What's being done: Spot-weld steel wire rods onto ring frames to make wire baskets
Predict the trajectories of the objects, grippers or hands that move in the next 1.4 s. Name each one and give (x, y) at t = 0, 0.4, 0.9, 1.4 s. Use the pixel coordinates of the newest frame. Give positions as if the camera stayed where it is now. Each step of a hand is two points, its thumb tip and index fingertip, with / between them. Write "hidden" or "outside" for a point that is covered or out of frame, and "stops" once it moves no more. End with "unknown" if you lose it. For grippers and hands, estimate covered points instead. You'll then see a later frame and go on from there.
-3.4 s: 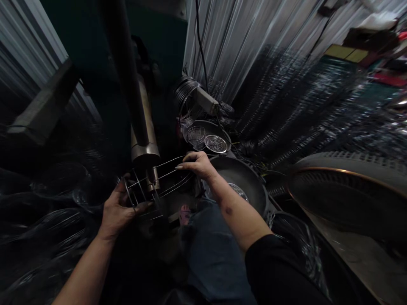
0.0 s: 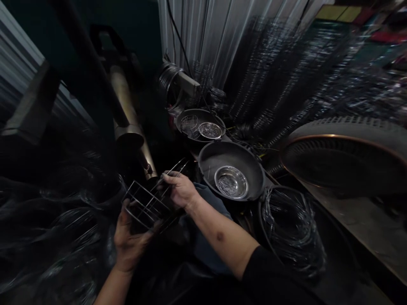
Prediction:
steel wire basket frame: (155, 198) (155, 188) (149, 182) (147, 180)
left hand: (157, 220)/(128, 200) (158, 209)/(133, 186) (153, 201)/(127, 180) (152, 198)/(125, 177)
right hand: (159, 175)/(163, 174) (163, 165)/(168, 166) (156, 158)/(162, 160) (155, 155)/(160, 157)

